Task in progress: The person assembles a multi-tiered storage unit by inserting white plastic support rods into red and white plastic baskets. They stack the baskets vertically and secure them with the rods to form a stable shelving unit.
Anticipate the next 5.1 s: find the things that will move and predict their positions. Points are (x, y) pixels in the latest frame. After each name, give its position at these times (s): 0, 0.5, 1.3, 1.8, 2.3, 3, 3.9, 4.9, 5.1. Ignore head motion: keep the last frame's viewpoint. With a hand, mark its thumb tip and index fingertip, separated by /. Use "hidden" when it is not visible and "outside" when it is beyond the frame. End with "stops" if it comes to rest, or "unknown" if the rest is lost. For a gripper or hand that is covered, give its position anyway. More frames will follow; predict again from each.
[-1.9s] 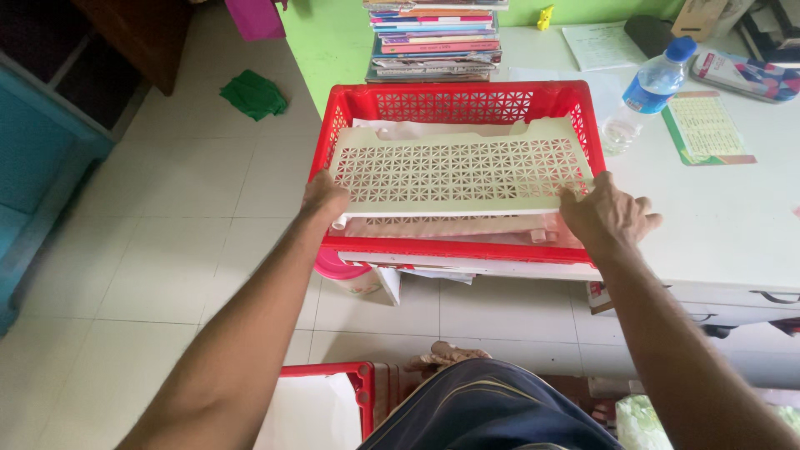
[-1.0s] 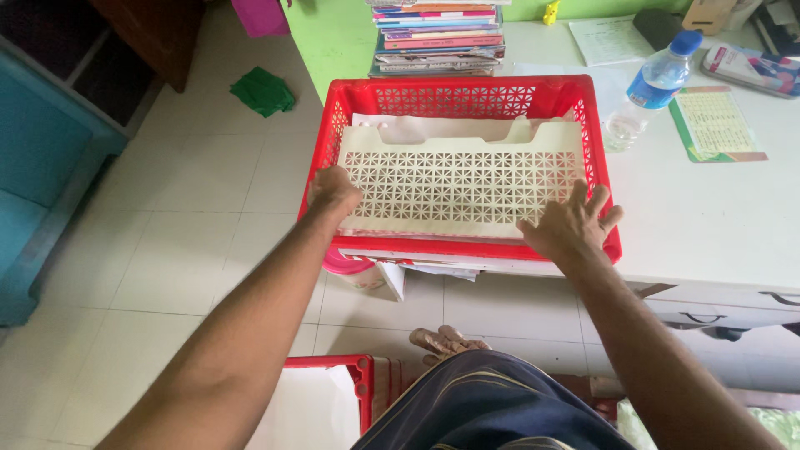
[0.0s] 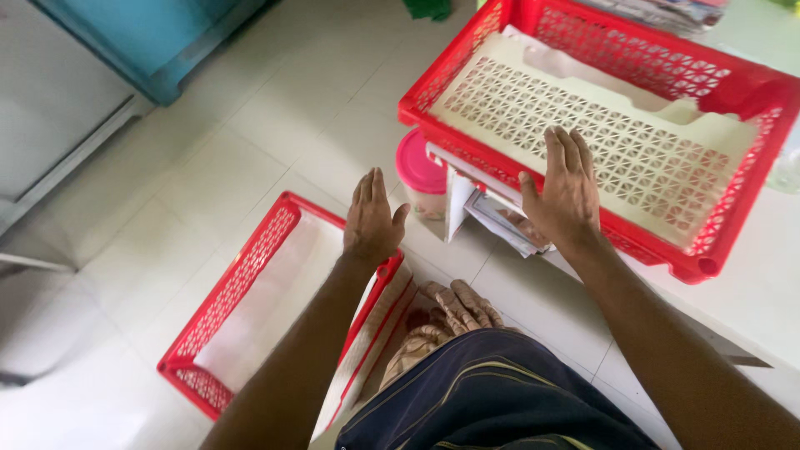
red tiered basket rack with paper lining: (269, 312) (269, 312) (269, 312) (287, 370) (319, 361) (355, 399) (359, 390) (307, 420) outside
left hand: (407, 208)/(376, 170) (338, 362)/(307, 348) (254, 441)/(229, 446) (255, 445)/(255, 448) (313, 435)/(322, 437) outside (308, 361)/(308, 347) (270, 365)/(273, 357) (253, 392)/(258, 379)
right hand: (525, 177)/(553, 130) (431, 281)/(425, 250) (379, 402)/(388, 396) outside outside outside outside outside outside

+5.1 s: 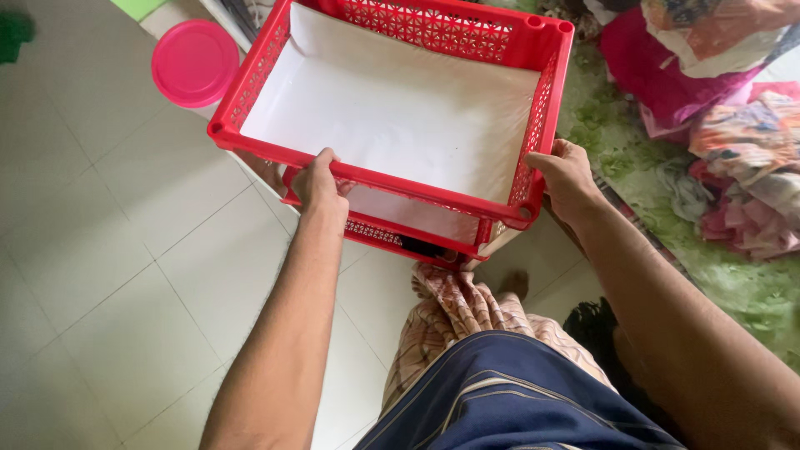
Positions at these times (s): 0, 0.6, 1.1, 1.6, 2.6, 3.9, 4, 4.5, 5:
red tiered basket rack with paper lining: (395, 100) (443, 84) (548, 59) outside outside outside outside (483, 81) (443, 107)
left hand: (335, 155)/(327, 157) (369, 116)/(363, 127) (354, 24)/(376, 64) outside outside outside outside (332, 87)/(346, 91) (325, 130)/(328, 135)
right hand: (526, 156)/(529, 149) (585, 186)/(597, 167) (671, 209)/(693, 193) outside outside outside outside (610, 166)/(624, 146) (546, 172)/(557, 154)

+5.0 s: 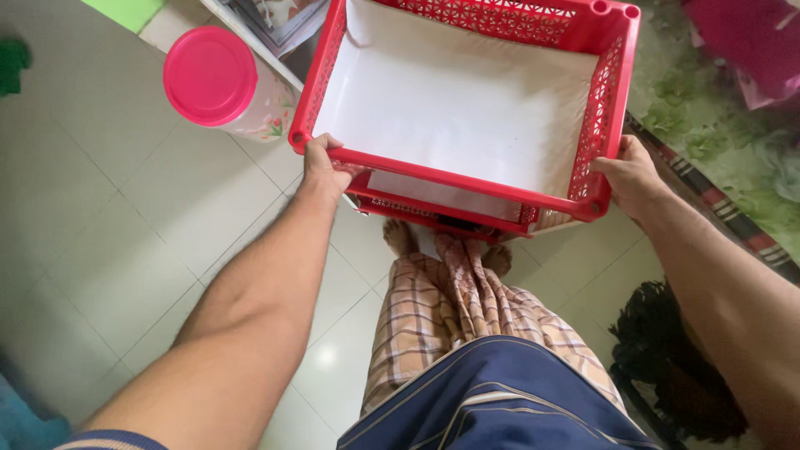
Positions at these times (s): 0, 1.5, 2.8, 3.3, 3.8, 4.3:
red tiered basket rack with paper lining: (465, 98) (479, 81) (475, 62) (473, 103) (442, 119) (447, 106)
left hand: (337, 140)/(342, 144) (363, 144)/(373, 148) (365, 138)/(380, 158) (353, 111)/(354, 127) (368, 137)/(362, 138) (485, 182)/(490, 204)
right hand: (591, 163)/(604, 141) (357, 149)/(347, 123) (361, 135)/(350, 117) (419, 137)/(417, 113) (529, 170)/(542, 176) (547, 192)/(556, 200)

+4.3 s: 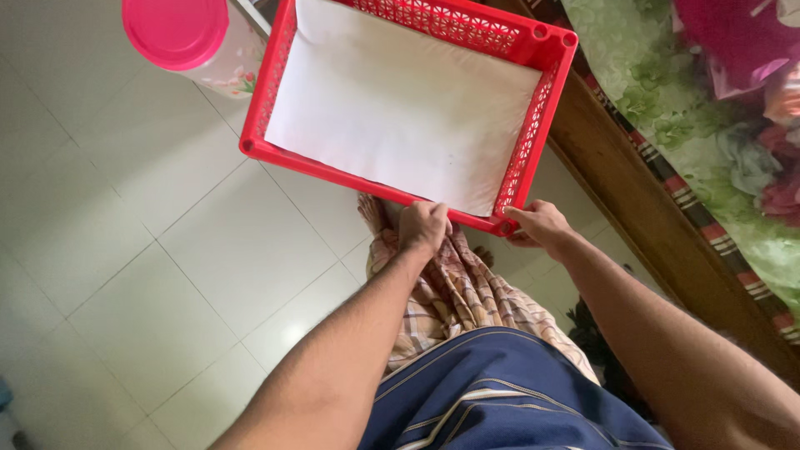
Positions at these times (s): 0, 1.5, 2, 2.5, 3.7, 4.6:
red tiered basket rack with paper lining: (406, 103) (419, 114) (414, 122) (398, 104) (352, 77) (352, 89)
left hand: (441, 196)/(445, 220) (414, 214)/(431, 219) (419, 235)/(411, 245) (379, 236)/(382, 227) (378, 206)/(351, 210) (383, 238)/(357, 226)
right hand: (507, 209)/(515, 217) (486, 221)/(482, 220) (450, 240)/(444, 238) (421, 242)/(397, 228) (378, 219)/(360, 205) (373, 239)/(355, 230)

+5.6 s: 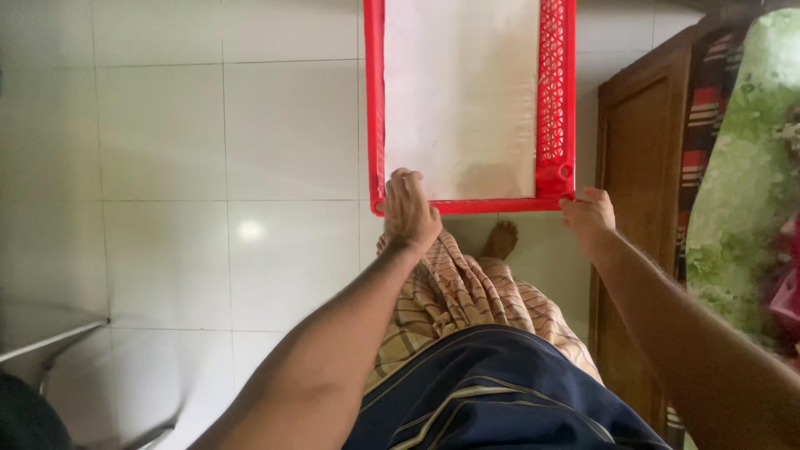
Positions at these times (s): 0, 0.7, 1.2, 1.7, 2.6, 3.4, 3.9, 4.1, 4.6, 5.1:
red tiered basket rack with paper lining: (469, 81) (452, 80) (459, 71) (473, 83) (466, 92) (476, 94) (473, 87) (460, 83) (448, 96) (455, 103)
left hand: (421, 204)/(415, 177) (543, 218)/(574, 199) (529, 223)/(559, 192) (556, 230)/(561, 214) (553, 238)/(555, 219) (557, 244)/(561, 198) (539, 234)/(548, 215) (543, 235)/(577, 217) (535, 238)/(567, 228) (541, 238)/(578, 226)
right hand: (560, 201)/(579, 191) (554, 209)/(548, 204) (535, 238)/(551, 204) (528, 229)/(541, 217) (522, 234)/(536, 230) (541, 221)/(557, 198) (540, 220)/(554, 200) (530, 223)/(535, 218) (518, 223)/(530, 213) (523, 224)/(537, 213)

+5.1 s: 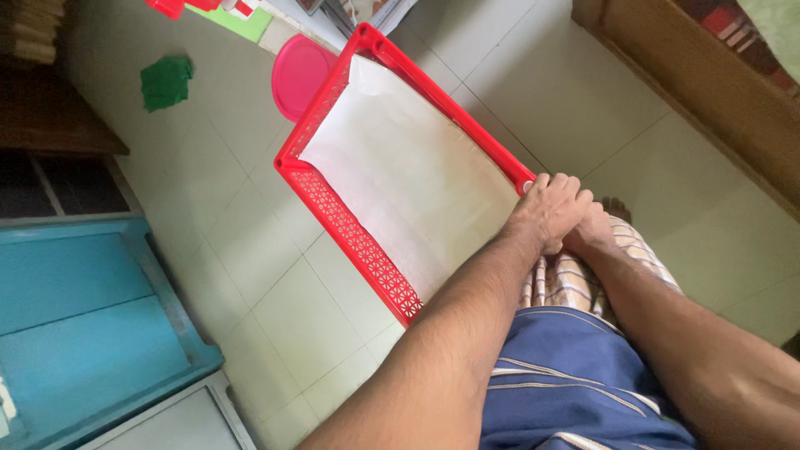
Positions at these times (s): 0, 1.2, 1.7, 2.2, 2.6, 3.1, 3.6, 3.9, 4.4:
red tiered basket rack with paper lining: (415, 181) (417, 170) (453, 139) (447, 133) (451, 124) (474, 136) (461, 149) (450, 143) (445, 148)
left hand: (552, 235)/(577, 204) (412, 266)/(408, 269) (482, 246)/(485, 248) (323, 160)/(330, 160) (347, 177)/(337, 176) (371, 229)/(362, 208) (364, 224)/(362, 209) (361, 223)/(349, 214) (352, 217)/(342, 214)
right hand: (549, 222)/(558, 203) (554, 197)/(553, 206) (521, 239)/(533, 242) (535, 245)/(553, 244) (595, 198)/(617, 195) (393, 249)/(394, 209) (379, 225)/(380, 220) (378, 223)/(378, 219) (365, 219)/(370, 218)

